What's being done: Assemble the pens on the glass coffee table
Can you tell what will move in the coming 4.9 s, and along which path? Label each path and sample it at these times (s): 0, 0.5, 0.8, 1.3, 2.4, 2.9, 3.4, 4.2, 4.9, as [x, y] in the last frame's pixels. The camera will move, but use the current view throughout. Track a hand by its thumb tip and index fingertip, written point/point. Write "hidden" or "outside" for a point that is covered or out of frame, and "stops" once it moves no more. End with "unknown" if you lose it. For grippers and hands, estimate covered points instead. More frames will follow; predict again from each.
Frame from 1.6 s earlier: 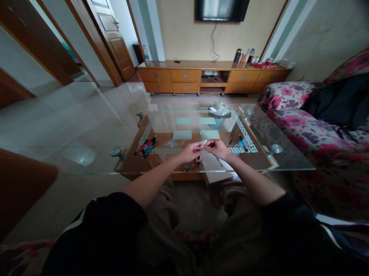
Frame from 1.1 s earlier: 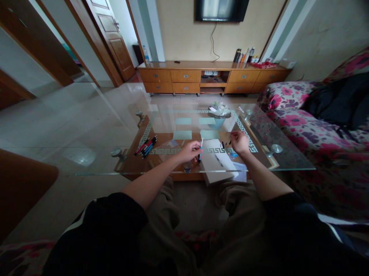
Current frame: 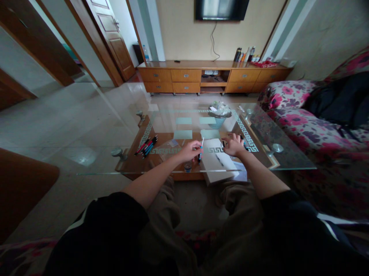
black pen front barrel: [223, 144] [223, 144] [223, 144] [223, 144] [223, 144] [223, 144] [224, 144] [218, 140] [212, 140]
right hand: [224, 148]/[222, 139] [221, 147]/[221, 144] [215, 139]/[217, 139] [210, 138]/[212, 138] [205, 146]/[205, 142] [227, 144]/[221, 137] [227, 147]/[220, 139] [218, 142]/[217, 135] [212, 140]/[214, 137]

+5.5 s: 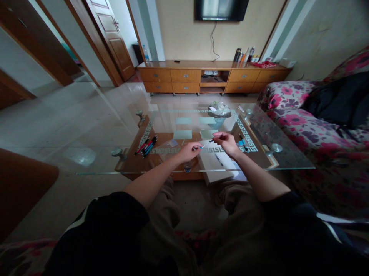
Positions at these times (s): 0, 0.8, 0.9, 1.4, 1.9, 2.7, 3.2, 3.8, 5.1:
black pen front barrel: [212, 141] [205, 144] [205, 145] [204, 145] [206, 145] [205, 148] [205, 147] [205, 147] [202, 140]
left hand: [202, 150]/[203, 149] [201, 150]/[203, 147] [201, 150]/[203, 148] [201, 148]/[202, 148] [202, 149]/[202, 148] [202, 150]/[203, 149] [202, 149]/[203, 149] [202, 149]/[203, 149] [196, 145]/[199, 147]
right hand: [213, 140]/[214, 135] [208, 144]/[208, 139] [207, 145]/[207, 140] [206, 145]/[207, 141] [208, 147]/[205, 141] [206, 145]/[203, 143] [205, 145]/[202, 144] [204, 146]/[206, 149] [227, 145]/[226, 138]

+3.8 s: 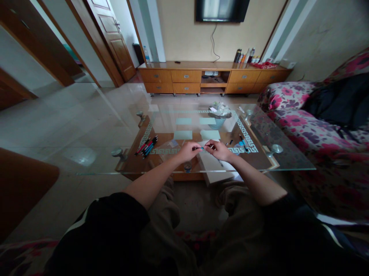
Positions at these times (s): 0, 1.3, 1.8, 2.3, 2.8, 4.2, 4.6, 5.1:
black pen front barrel: [205, 148] [202, 141] [203, 141] [203, 142] [204, 142] hidden hidden hidden
black pen grip sleeve: [231, 142] [231, 142] [230, 141] [215, 137] [210, 140] [206, 144] [204, 146] [205, 149]
left hand: [202, 150]/[203, 150] [196, 146]/[199, 148] [196, 146]/[200, 147] [197, 146]/[201, 147] [198, 147]/[202, 146] [199, 148]/[201, 148] [200, 149]/[200, 152] [200, 152]/[201, 152]
right hand: [204, 147]/[206, 150] [227, 146]/[226, 139] [231, 143]/[228, 140] [216, 137]/[219, 134] [210, 140]/[214, 138] [208, 144]/[210, 142] [207, 148]/[207, 145] [206, 150]/[206, 147]

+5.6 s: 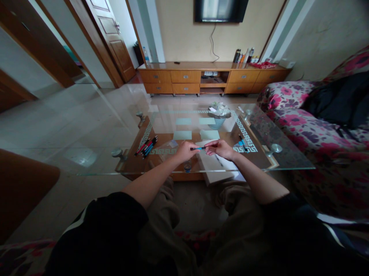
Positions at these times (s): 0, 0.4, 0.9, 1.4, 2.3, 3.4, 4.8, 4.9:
blue pen body: [199, 149] [199, 149] [196, 146] [197, 146] [197, 146] [199, 147] [199, 141] [199, 141]
black pen grip sleeve: [204, 148] [203, 149] [201, 144] [201, 146] [201, 145] [203, 146] [203, 140] [202, 141]
small pen tip: hidden hidden [226, 144] [226, 143] [208, 143] [207, 146] [207, 139] [206, 139]
left hand: [200, 151]/[201, 149] [200, 152]/[203, 148] [199, 147]/[200, 149] [198, 148]/[199, 149] [197, 148]/[201, 146] [198, 149]/[203, 146] [199, 143]/[203, 142] [198, 144]/[203, 143]
right hand: [204, 149]/[204, 147] [203, 150]/[204, 149] [228, 138]/[226, 138] [227, 144]/[225, 143] [207, 144]/[208, 143] [207, 144]/[207, 150] [206, 138]/[207, 142] [206, 139]/[206, 144]

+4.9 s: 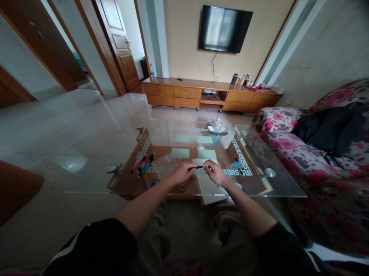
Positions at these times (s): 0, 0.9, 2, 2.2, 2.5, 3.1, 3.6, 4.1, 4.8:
blue pen body: [197, 167] [201, 167] [242, 164] [244, 164] [241, 168] stops
black pen grip sleeve: [200, 167] [207, 163] hidden hidden hidden hidden hidden hidden hidden
red pen with black grip: hidden hidden hidden hidden hidden hidden [151, 159] [151, 159] [185, 158]
left hand: [196, 169]/[200, 168] [199, 174]/[202, 172] [195, 175]/[198, 167] [187, 169]/[190, 165] [178, 164]/[180, 162] [167, 162]/[168, 157] [157, 162]/[158, 158] [156, 160]/[158, 155] [180, 163]/[184, 160]
right hand: [204, 166]/[204, 170] [211, 158]/[209, 165] [242, 164]/[242, 162] [248, 169]/[247, 168] [246, 169]/[245, 168] [247, 168]/[246, 167] [240, 166]/[238, 164] [236, 166]/[234, 164] [202, 171]/[201, 172]

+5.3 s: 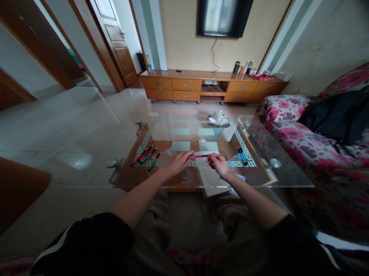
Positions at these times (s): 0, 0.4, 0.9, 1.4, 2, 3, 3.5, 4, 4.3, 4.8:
red pen with black grip: [199, 156] [199, 156] [196, 158] [195, 161] stops
left hand: [190, 160]/[194, 152] [188, 160]/[189, 153] [189, 161]/[190, 157] [192, 163]/[197, 160] stops
right hand: [208, 154]/[208, 160] [209, 155]/[209, 158] [205, 159]/[204, 163] [203, 158]/[203, 167] [202, 160]/[203, 166] [200, 164]/[201, 163] [202, 160]/[204, 166] [201, 162]/[203, 161] stops

